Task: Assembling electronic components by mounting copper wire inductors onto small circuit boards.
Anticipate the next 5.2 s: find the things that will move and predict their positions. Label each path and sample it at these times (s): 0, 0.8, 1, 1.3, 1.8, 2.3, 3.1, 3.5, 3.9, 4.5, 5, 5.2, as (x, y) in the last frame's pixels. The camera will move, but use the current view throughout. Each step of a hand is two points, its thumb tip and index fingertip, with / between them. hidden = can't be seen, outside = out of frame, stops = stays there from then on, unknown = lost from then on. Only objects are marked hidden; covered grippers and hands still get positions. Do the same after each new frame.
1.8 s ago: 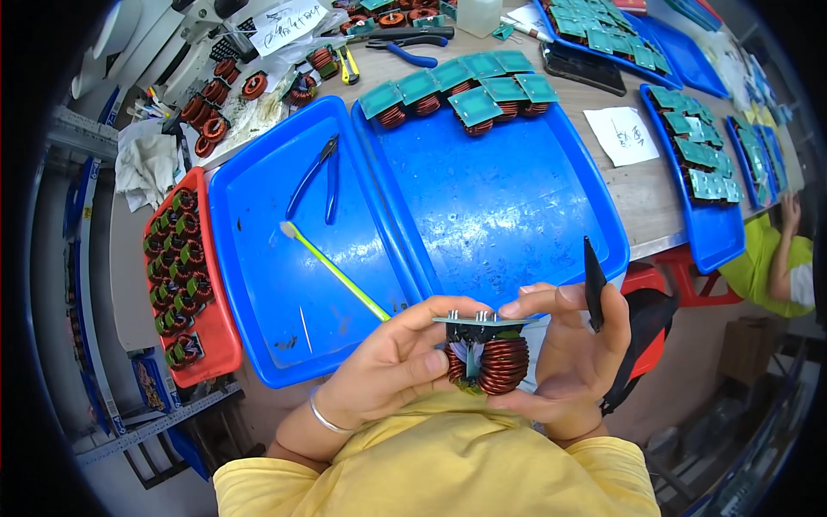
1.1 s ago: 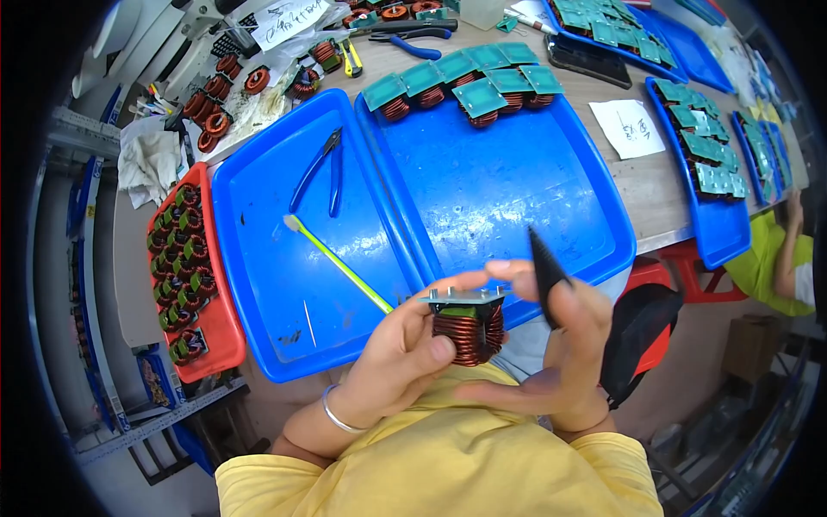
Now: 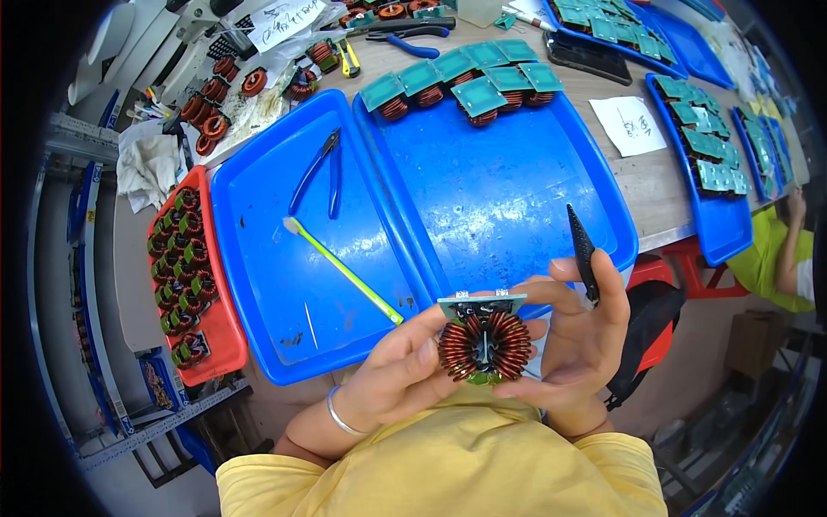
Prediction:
black tweezers: (583, 252) (610, 288) (609, 292) (589, 262) (584, 245) (574, 238) (516, 340) (506, 335) (503, 331) (502, 325) stops
copper inductor on green board: (483, 339) (493, 352) (490, 353) (478, 343) (484, 338) (482, 335) (475, 337) (472, 337) (469, 335) stops
left hand: (431, 344)/(493, 293) (442, 347)/(489, 290) (440, 346)/(486, 292) (427, 347)/(461, 290) (429, 339)/(471, 299) (488, 394)/(463, 287) (493, 377)/(454, 303) (488, 375)/(452, 308) (484, 372)/(447, 306) (480, 369)/(446, 306) stops
right hand: (478, 399)/(594, 247) (475, 403)/(629, 287) (474, 400)/(627, 295) (471, 401)/(605, 262) (476, 393)/(593, 245) (481, 384)/(582, 236) (503, 370)/(526, 338) (498, 365)/(511, 338) (498, 360)/(511, 333) (499, 354)/(508, 328) stops

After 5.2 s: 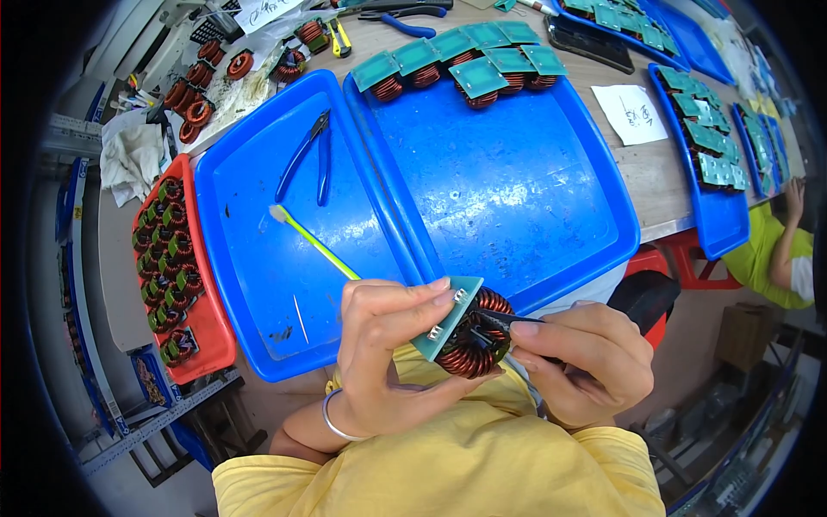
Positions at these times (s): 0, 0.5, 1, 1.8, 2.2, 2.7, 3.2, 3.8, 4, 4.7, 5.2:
black tweezers: (509, 321) (514, 318) (515, 317) (544, 229) (587, 240) (561, 259) (545, 252) (518, 244) (579, 228) (543, 227) (522, 235)
copper inductor on green board: (468, 330) (468, 325) (468, 321) (475, 315) (487, 327) (466, 332) (444, 346) (412, 345) (289, 313) (177, 342) (172, 351)
left hand: (476, 363)/(446, 301) (469, 354)/(445, 297) (462, 360)/(445, 296) (469, 367)/(457, 273) (474, 384)/(469, 269) (453, 357)/(461, 345) (436, 357)/(450, 365) (404, 350)/(435, 358) (318, 329)/(283, 298) (206, 349)/(172, 321) (366, 106)/(336, 58)
right hand: (507, 349)/(520, 324) (513, 347)/(525, 325) (514, 346)/(525, 324) (493, 366)/(551, 216) (486, 376)/(586, 224) (458, 369)/(562, 251) (441, 392)/(549, 241) (442, 404)/(532, 228) (541, 329)/(590, 209) (511, 293)/(542, 204) (512, 268)/(523, 228)

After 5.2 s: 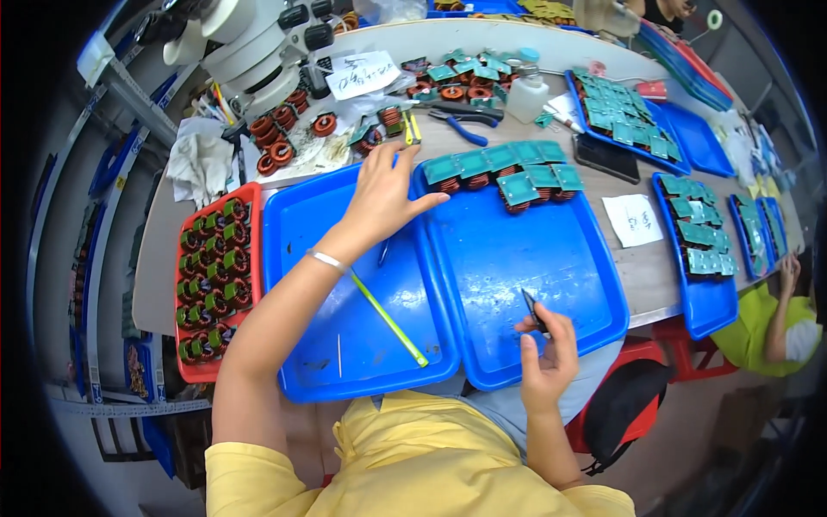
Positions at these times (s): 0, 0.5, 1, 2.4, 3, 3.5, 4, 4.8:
black tweezers: (535, 313) (546, 314) (543, 322) (550, 317) (566, 334) (552, 328) (546, 325) (577, 328)
copper inductor on green board: (442, 173) (455, 260) (487, 368) (485, 375) (497, 378) (482, 372) (487, 373) (494, 373)
left hand: (431, 196)/(416, 152) (447, 278)/(448, 228) (450, 361)/(483, 330) (485, 423)/(477, 342) (485, 426)/(481, 340) (480, 420)/(482, 325) (474, 418)/(481, 344) (478, 418)/(471, 338)
right hand: (524, 337)/(536, 308) (524, 346)/(546, 307) (487, 392)/(550, 309) (490, 417)/(558, 305) (486, 413)/(571, 317) (486, 426)/(560, 315) (481, 409)/(550, 315) (488, 407)/(580, 319)

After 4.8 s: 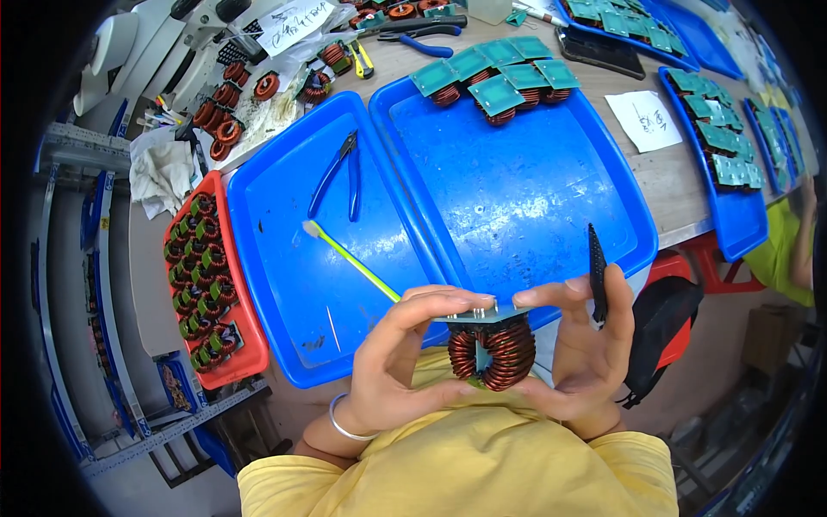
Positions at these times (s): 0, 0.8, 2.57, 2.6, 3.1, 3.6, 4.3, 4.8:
black tweezers: (597, 271) (618, 274) (605, 257) (606, 260) (595, 292) (598, 263) (730, 232) (777, 187)
copper inductor on green board: (490, 346) (499, 331) (511, 327) (511, 327) (501, 318) (514, 310) (674, 240) (758, 202)
left hand: (481, 398)/(457, 300) (492, 383)/(464, 280) (502, 375)/(483, 287) (500, 371)/(484, 285) (475, 343)/(474, 302) (477, 356)/(500, 292) (512, 321)/(506, 263) (337, 275)/(332, 243)
right hand: (494, 380)/(600, 261) (497, 372)/(621, 270) (507, 360)/(615, 252) (507, 358)/(616, 256) (503, 344)/(591, 294) (510, 339)/(596, 263) (665, 259)/(738, 209) (753, 198)/(781, 181)

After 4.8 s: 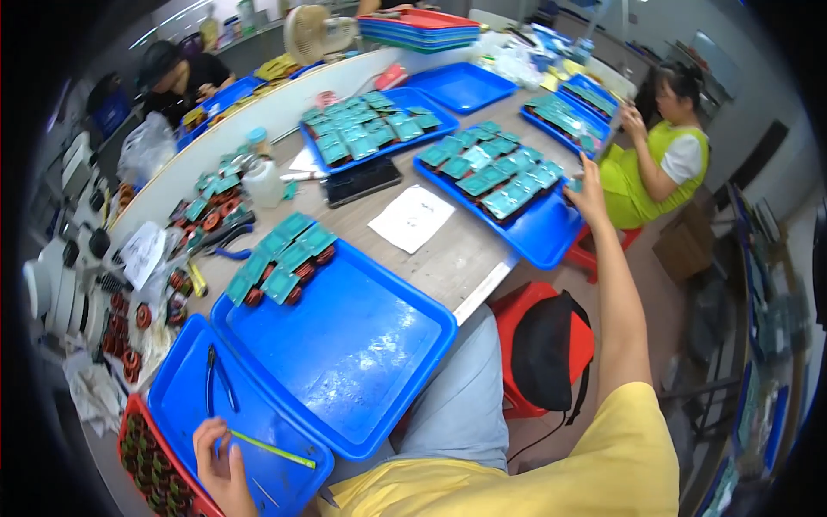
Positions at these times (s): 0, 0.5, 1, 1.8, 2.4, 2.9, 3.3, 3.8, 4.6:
black tweezers: (584, 160) (590, 178) (414, 312) (367, 379) (369, 383) (360, 378) (348, 379) (360, 400) (364, 381)
copper inductor on green board: (282, 286) (292, 279) (317, 386) (341, 457) (337, 460) (339, 456) (329, 456) (333, 458) (339, 450)
left hand: (240, 447)/(227, 427) (306, 295)/(275, 270) (290, 402)/(299, 347) (309, 457)/(338, 427) (309, 463)/(331, 431) (312, 464)/(327, 430) (314, 473)/(313, 436) (354, 490)/(322, 419) (307, 471)/(335, 404)
right hand: (569, 189)/(585, 153) (569, 204)/(591, 168) (404, 390)/(418, 307) (370, 479)/(365, 374) (367, 481)/(363, 382) (368, 482)/(359, 373) (367, 478)/(350, 370) (354, 484)/(336, 405) (369, 480)/(358, 379)

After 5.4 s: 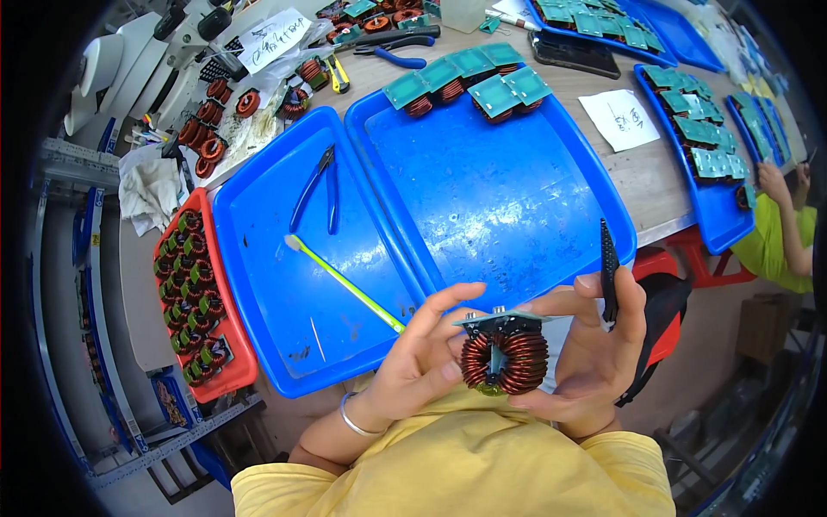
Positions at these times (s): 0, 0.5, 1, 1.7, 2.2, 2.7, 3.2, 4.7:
black tweezers: (609, 270) (579, 296) (559, 263) (581, 208) (759, 186) (767, 201) (645, 233) (563, 259)
copper inductor on green board: (503, 352) (492, 345) (489, 337) (532, 298) (743, 209) (745, 198) stops
copper inductor on green board: (494, 98) (494, 98) (494, 98) (494, 98) (494, 98) (492, 98) (498, 281) (485, 346)
left hand: (460, 371)/(475, 284) (461, 377)/(465, 291) (453, 351)/(493, 298) (509, 346)/(527, 272) (389, 232)/(384, 176) (498, 121)/(476, 80) (465, 285)/(474, 210) (436, 338)/(479, 302)
right hand: (492, 397)/(609, 266) (476, 388)/(559, 303) (477, 382)/(551, 264) (530, 318)/(594, 197) (736, 201)/(760, 177) (740, 213)/(769, 200) (569, 317)/(651, 227) (492, 386)/(567, 256)

